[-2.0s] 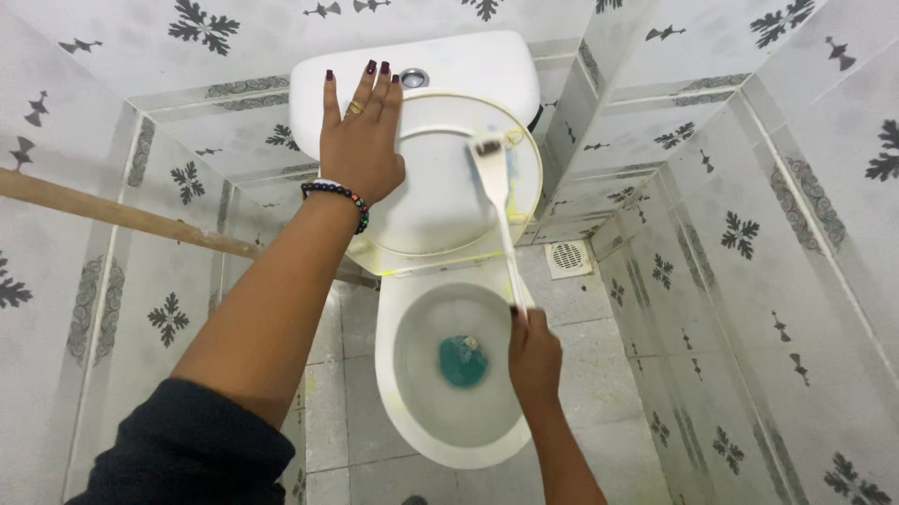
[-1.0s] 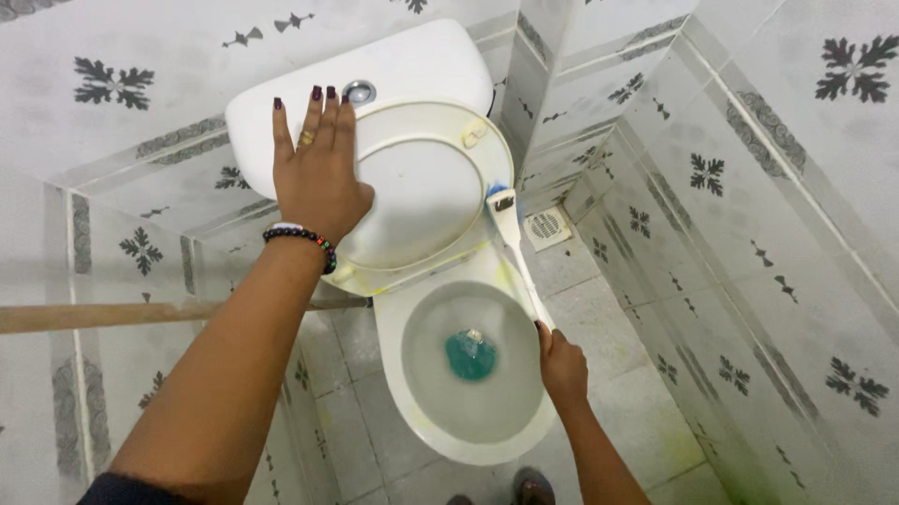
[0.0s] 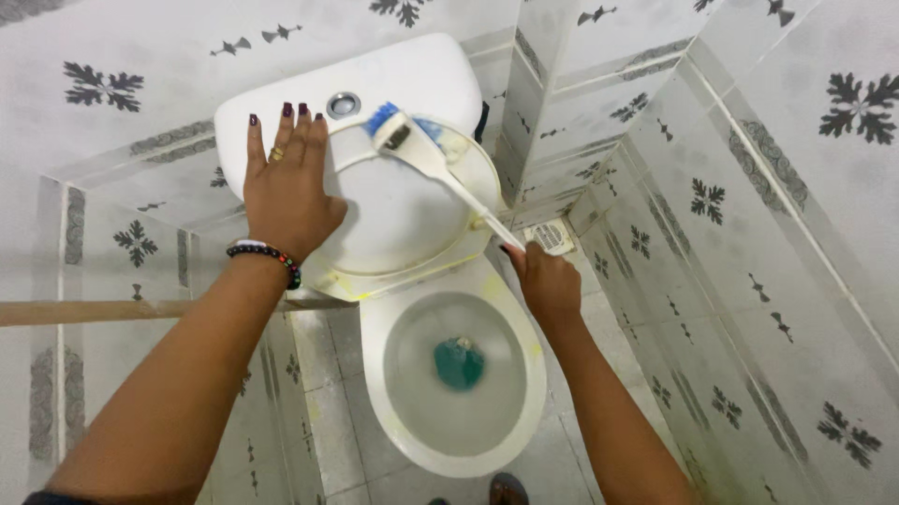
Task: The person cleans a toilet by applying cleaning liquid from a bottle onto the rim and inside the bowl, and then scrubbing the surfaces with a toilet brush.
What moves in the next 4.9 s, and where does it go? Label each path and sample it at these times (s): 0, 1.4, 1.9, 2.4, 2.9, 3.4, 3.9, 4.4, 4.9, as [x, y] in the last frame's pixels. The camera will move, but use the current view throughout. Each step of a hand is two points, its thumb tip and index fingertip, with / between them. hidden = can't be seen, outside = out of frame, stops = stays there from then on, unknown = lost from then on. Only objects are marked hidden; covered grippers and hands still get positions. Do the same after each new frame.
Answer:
white toilet brush with blue bristles: [466, 196] [473, 303] [462, 254] [439, 305] [450, 302] [414, 314] [393, 336] [466, 291] [410, 353]
white toilet seat: [396, 205] [397, 189] [393, 184] [391, 187] [386, 196] stops
left hand: [330, 198]/[315, 121] [329, 176]/[313, 105] [309, 170]/[301, 101] [299, 164]/[298, 102] [300, 171]/[294, 114] [303, 173]/[295, 115] [294, 173]/[286, 115] [303, 173]/[291, 107] [314, 183]/[288, 99]
right hand: [513, 248]/[535, 263] [469, 346]/[457, 382] [443, 337]/[433, 352] [426, 355]/[413, 383] [444, 335]/[427, 369] [402, 342]/[385, 377] [390, 368]/[373, 404] [456, 327]/[444, 364] [420, 389]/[424, 409]

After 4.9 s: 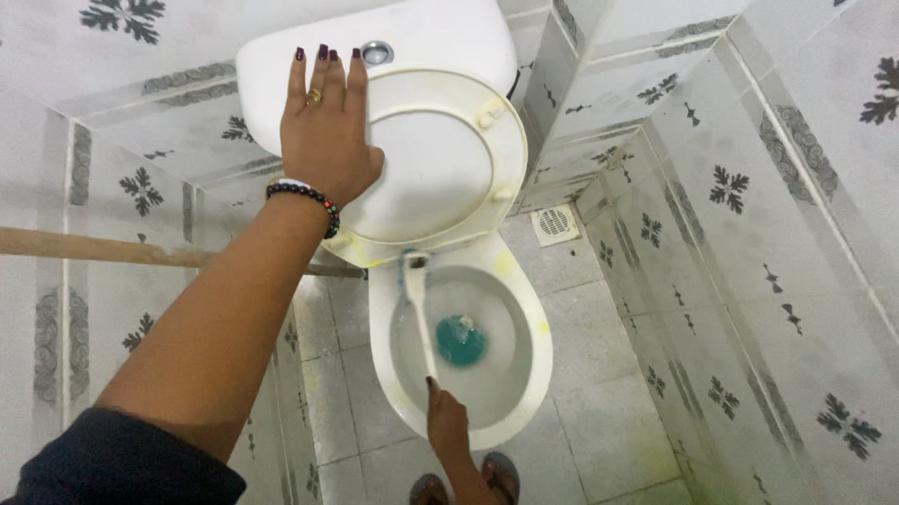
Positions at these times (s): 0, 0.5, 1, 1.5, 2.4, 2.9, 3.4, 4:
white toilet brush with blue bristles: [424, 337] [464, 302] [494, 273] [497, 263] [501, 273] [399, 272] [369, 244] [392, 279]
white toilet seat: [419, 171] [423, 166] [425, 167] [429, 158] [417, 155] [406, 156] stops
left hand: [364, 145]/[351, 54] [367, 142]/[349, 50] [374, 145]/[357, 55] [383, 138]/[361, 49] [376, 130]/[355, 43] [371, 131]/[349, 49] [237, 278]/[176, 253] [260, 340]/[214, 313]
right hand: [433, 373]/[433, 394] [500, 344]/[519, 357] [525, 294]/[552, 309] [528, 281]/[556, 296] [534, 291]/[553, 313] [430, 320]/[436, 339] [411, 290]/[424, 303] [423, 297]/[450, 318]

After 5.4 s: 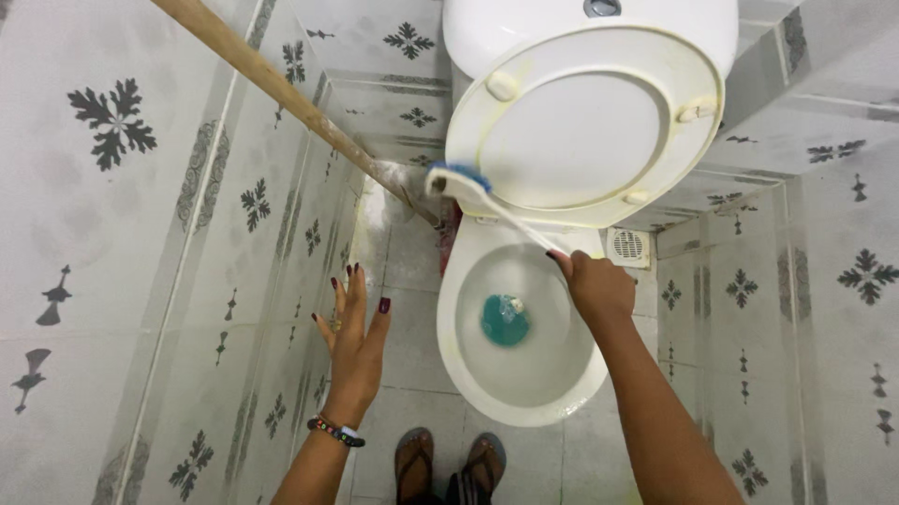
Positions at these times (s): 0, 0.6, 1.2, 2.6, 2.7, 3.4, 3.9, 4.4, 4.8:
white toilet brush with blue bristles: [517, 224] [540, 206] [522, 221] [608, 256] [591, 261] [642, 257] [646, 269] [530, 244] [570, 256]
left hand: [387, 307]/[356, 270] [416, 259]/[392, 222] [444, 236]/[421, 196] [442, 241]/[423, 205] [435, 240]/[416, 207] [437, 241]/[421, 202] [461, 247]/[447, 211] [423, 250]/[410, 215] [431, 264]/[417, 225]
right hand: [551, 254]/[579, 278] [580, 259]/[594, 288] [560, 270]/[578, 291] [650, 293]/[684, 314] [632, 286]/[662, 295] [682, 273]/[712, 302] [683, 299]/[711, 325] [566, 270]/[591, 291] [600, 282]/[626, 306]

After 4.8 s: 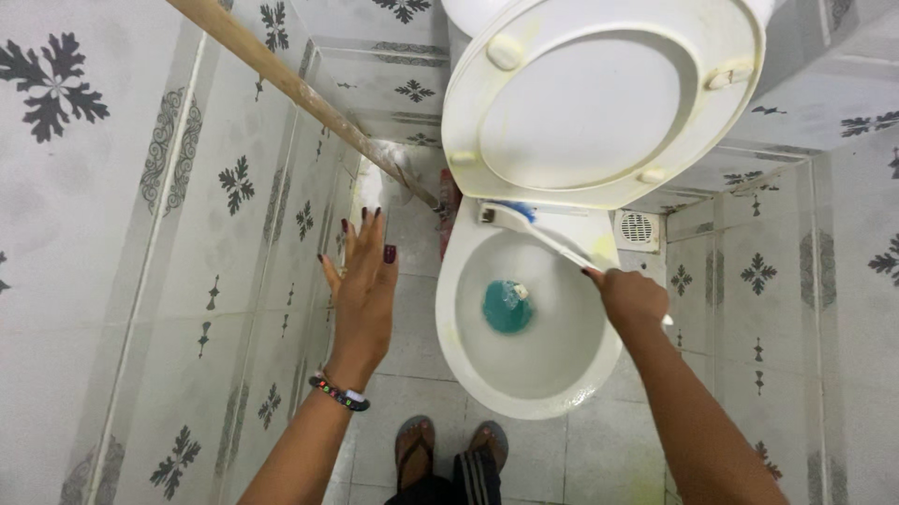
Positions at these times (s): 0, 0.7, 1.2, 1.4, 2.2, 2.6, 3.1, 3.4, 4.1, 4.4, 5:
white toilet brush with blue bristles: [553, 244] [487, 233] [703, 323] [727, 384] [731, 404] [721, 394] [684, 384] [649, 406] [545, 295] [504, 293] [536, 213]
white toilet seat: [593, 98] [593, 98] [593, 98] [593, 98] [622, 119] [622, 239] [543, 309] [526, 312] [522, 317] [519, 317] [515, 313]
left hand: [394, 258]/[380, 215] [384, 263]/[372, 221] [466, 232]/[440, 166] [595, 179]/[592, 88] [633, 112]/[609, 17] [604, 344]/[584, 272] [532, 470]/[513, 412] [518, 466]/[498, 410] [517, 473]/[488, 412] [516, 467]/[487, 407] [509, 472]/[484, 412]
right hand: [584, 272]/[612, 295] [510, 259]/[536, 278] [722, 371]/[726, 407] [722, 456]/[707, 495] [704, 470]/[696, 489] [685, 462]/[683, 475] [668, 475]/[673, 477] [649, 494]/[655, 487] [544, 361]/[542, 326] [545, 351]/[538, 310] [616, 244]/[574, 222]

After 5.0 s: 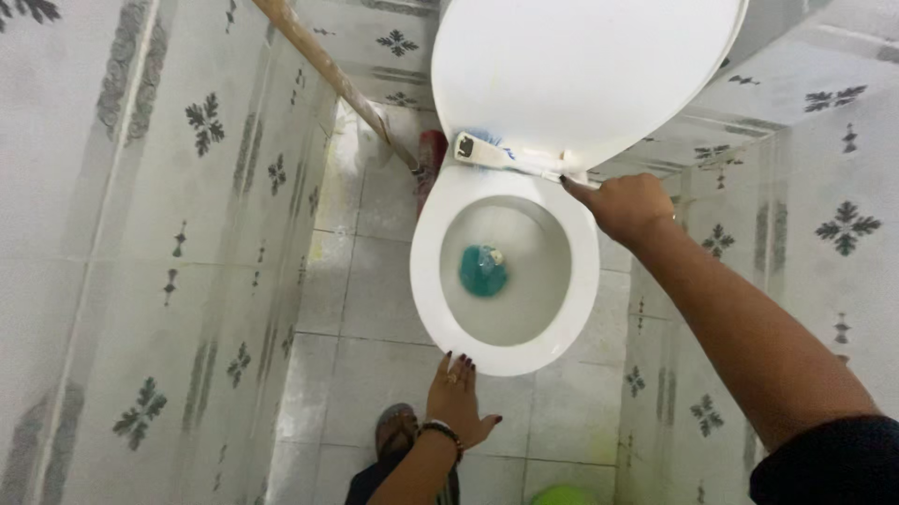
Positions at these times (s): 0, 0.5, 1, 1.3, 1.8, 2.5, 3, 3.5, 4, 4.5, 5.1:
white toilet brush with blue bristles: [531, 167] [536, 164] [487, 258] [621, 271] [611, 316] [594, 404] [478, 385] [475, 350] [552, 210] [526, 197] [541, 279]
left hand: [495, 428]/[470, 371] [502, 422]/[474, 367] [503, 418]/[475, 366] [502, 419]/[471, 365] [501, 421]/[471, 366] [417, 421]/[381, 368] [403, 407]/[362, 359] [382, 409]/[335, 365] [381, 395]/[334, 353] [384, 387]/[341, 340] [465, 358]/[428, 314]
right hand: [613, 202]/[570, 178] [624, 204]/[582, 174] [539, 316]/[515, 281] [658, 334]/[647, 302] [648, 389]/[639, 352] [595, 485]/[601, 451] [511, 472]/[501, 430] [541, 405]/[506, 369] [615, 264]/[586, 235] [592, 246]/[559, 217] [531, 361]/[516, 339]

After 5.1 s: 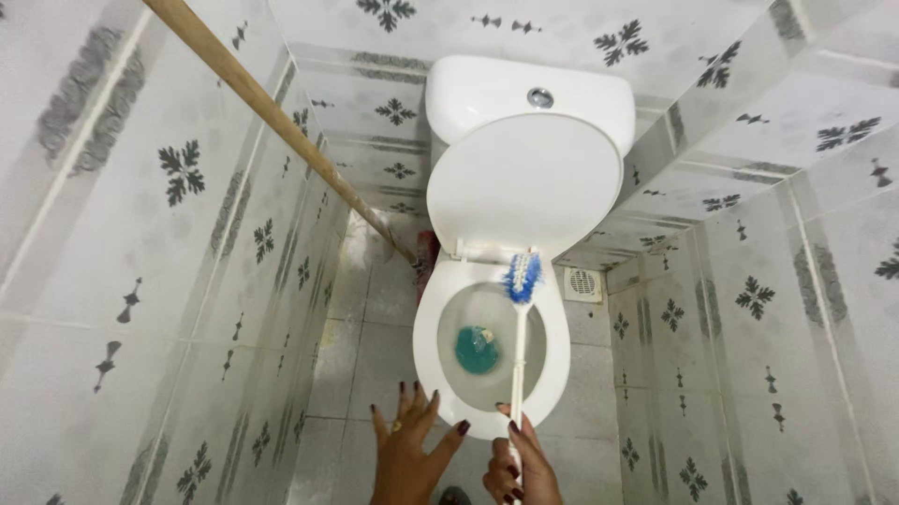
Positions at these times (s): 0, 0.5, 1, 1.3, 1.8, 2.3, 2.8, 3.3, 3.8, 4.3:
white toilet brush with blue bristles: [520, 358] [484, 362] [383, 253] hidden [495, 127] [582, 228] [581, 209] [582, 188] [530, 4] hidden
left hand: [458, 427]/[427, 391] [504, 403]/[489, 389] [444, 256]/[425, 251] unknown
right hand: [515, 429]/[502, 411] [534, 427]/[519, 402] [602, 283]/[571, 215] unknown

